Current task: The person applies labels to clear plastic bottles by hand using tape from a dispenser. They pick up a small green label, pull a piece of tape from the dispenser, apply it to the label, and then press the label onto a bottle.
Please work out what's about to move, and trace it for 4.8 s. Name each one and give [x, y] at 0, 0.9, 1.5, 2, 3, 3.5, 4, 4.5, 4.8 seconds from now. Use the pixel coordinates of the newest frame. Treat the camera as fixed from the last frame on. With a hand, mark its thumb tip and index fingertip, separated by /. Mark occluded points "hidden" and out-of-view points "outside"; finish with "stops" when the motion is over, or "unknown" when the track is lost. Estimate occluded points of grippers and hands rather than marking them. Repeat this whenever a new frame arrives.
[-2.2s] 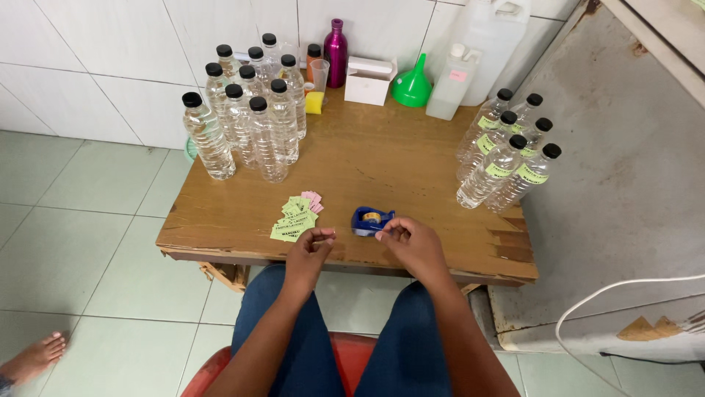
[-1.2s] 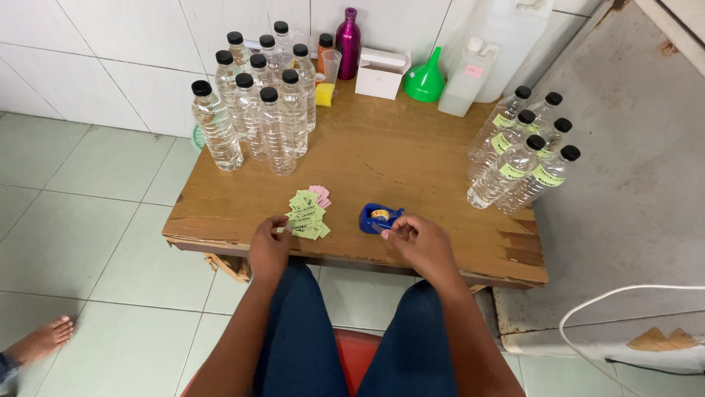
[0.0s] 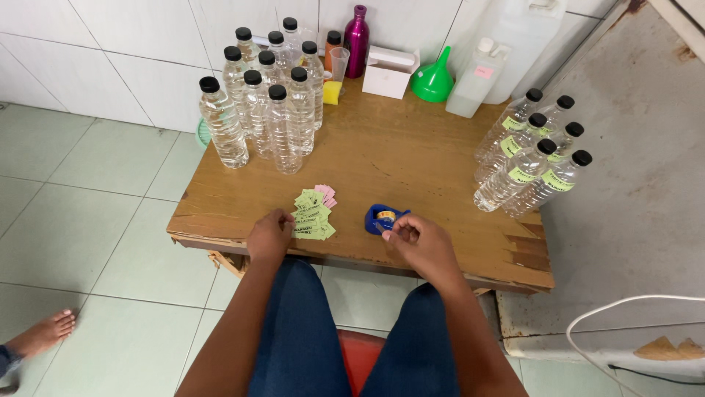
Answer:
green paper label: [307, 226] [307, 225] [351, 221] [382, 226] [387, 235] stops
left hand: [291, 226]/[291, 225] [292, 224]/[288, 216] [334, 227]/[342, 224] [358, 232]/[373, 223] [365, 237]/[378, 232] [368, 238]/[381, 234] [365, 239]/[381, 234] [369, 242]/[380, 231] [367, 240]/[378, 229]
right hand: [388, 239]/[394, 238] [389, 237]/[395, 235] [387, 241]/[391, 239] [379, 254]/[380, 250] [385, 250]/[395, 251] [383, 240]/[407, 245] stops

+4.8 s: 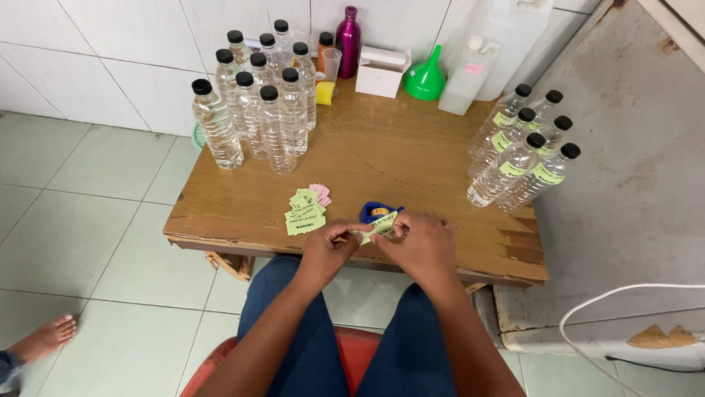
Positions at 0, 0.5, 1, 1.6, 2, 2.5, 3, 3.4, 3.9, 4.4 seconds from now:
left hand: [359, 236]/[369, 225] [349, 238]/[347, 199] [347, 240]/[347, 200] [347, 240]/[346, 199] [345, 237]/[348, 197] [367, 232]/[352, 189] [366, 233]/[357, 195] [342, 208]/[337, 187] [291, 160]/[252, 136] [297, 145]/[255, 137]
right hand: [378, 237]/[401, 241] [381, 242]/[400, 239] [398, 233]/[399, 233] [390, 233]/[402, 232] [388, 241]/[393, 233] [384, 238]/[391, 232] [383, 235]/[391, 228] [384, 230]/[395, 223] [383, 224]/[394, 221] [394, 226]/[397, 228]

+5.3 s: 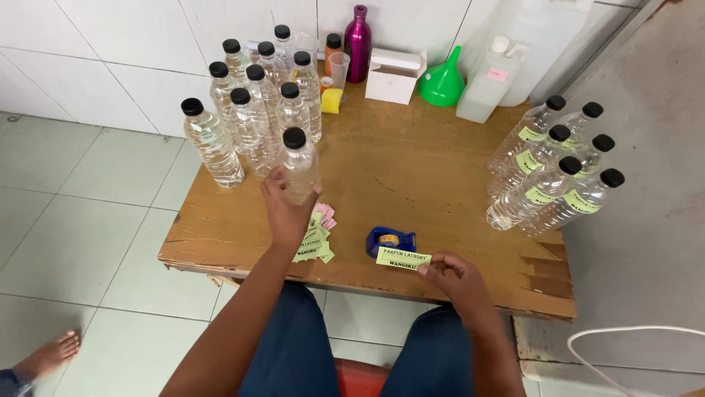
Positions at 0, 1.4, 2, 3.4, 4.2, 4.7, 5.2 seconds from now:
green paper label: [403, 259] [410, 267] [382, 278] [364, 238] [359, 225] [358, 235] [352, 241]
clear plastic bottle with black cap: [300, 171] [351, 230] [354, 236] [354, 236] [351, 226] [346, 236] [343, 240]
strip of clear tape: [403, 259] [410, 267] [382, 279] [364, 238] [359, 225] [358, 235] [352, 241]
left hand: [319, 190]/[281, 172] [344, 260]/[342, 214] [361, 286]/[350, 259] [349, 243]/[339, 240] [343, 230]/[334, 229] [339, 233]/[328, 232] [337, 239]/[323, 234]
right hand: [421, 268]/[426, 268] [425, 277]/[434, 269] [397, 288]/[409, 276] [381, 240]/[386, 235] [364, 231]/[379, 228] [373, 238]/[381, 234] [366, 240]/[374, 238]

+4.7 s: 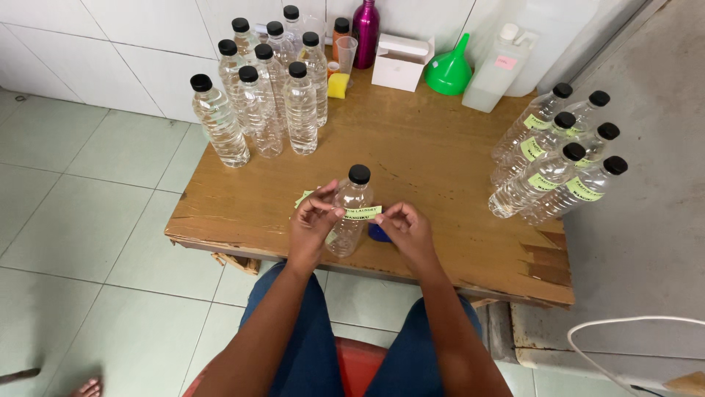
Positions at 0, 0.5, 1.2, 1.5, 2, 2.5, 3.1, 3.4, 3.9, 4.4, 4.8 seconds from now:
green paper label: [361, 213] [355, 219] [347, 225] [344, 227] [341, 228] [338, 232] [337, 233] [337, 231] [330, 223] [361, 230] [399, 245]
clear plastic bottle with black cap: [349, 213] [346, 216] [344, 223] [341, 223] [339, 224] [338, 228] [338, 228] [338, 227] [332, 222] [360, 230] [400, 247]
strip of clear tape: [361, 213] [355, 219] [347, 225] [344, 227] [341, 228] [338, 232] [337, 233] [337, 231] [330, 223] [361, 230] [399, 245]
left hand: [343, 210]/[332, 208] [341, 216]/[327, 211] [336, 219]/[321, 209] [330, 219]/[321, 205] [325, 214]/[321, 205] [321, 218]/[319, 206] [320, 218]/[319, 207] [319, 217]/[318, 206] [310, 208]/[311, 197] [338, 219]/[332, 204] [375, 232]/[369, 211]
right hand: [375, 216]/[384, 213] [368, 218]/[376, 217] [363, 222]/[369, 216] [359, 225]/[365, 215] [358, 228]/[364, 217] [362, 226]/[364, 217] [363, 222]/[365, 215] [361, 223]/[364, 208] [359, 232]/[371, 205] [353, 254]/[393, 215] [391, 270]/[441, 228]

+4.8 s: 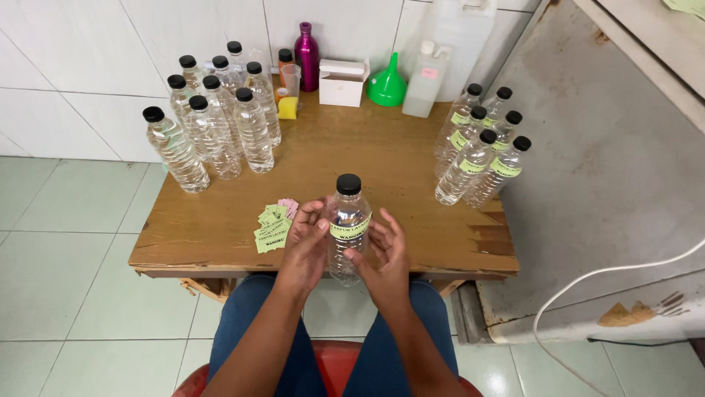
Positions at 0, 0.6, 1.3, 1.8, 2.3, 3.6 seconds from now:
green paper label: [349, 230] [362, 236] [353, 247] [345, 247] [333, 235] [333, 240]
clear plastic bottle with black cap: [348, 230] [361, 237] [353, 250] [347, 251] [330, 238] [331, 243]
strip of clear tape: [349, 230] [362, 236] [355, 248] [349, 248] [339, 236] [337, 241]
left hand: [326, 221]/[320, 206] [364, 243]/[345, 198] [347, 248]/[342, 204] [333, 246]/[337, 206] [320, 235]/[314, 196] [325, 240]/[318, 198]
right hand: [344, 252]/[384, 211] [356, 259]/[399, 218] [390, 232]/[388, 229] [379, 233]/[374, 231] [386, 238]/[378, 238] [363, 235]/[375, 234]

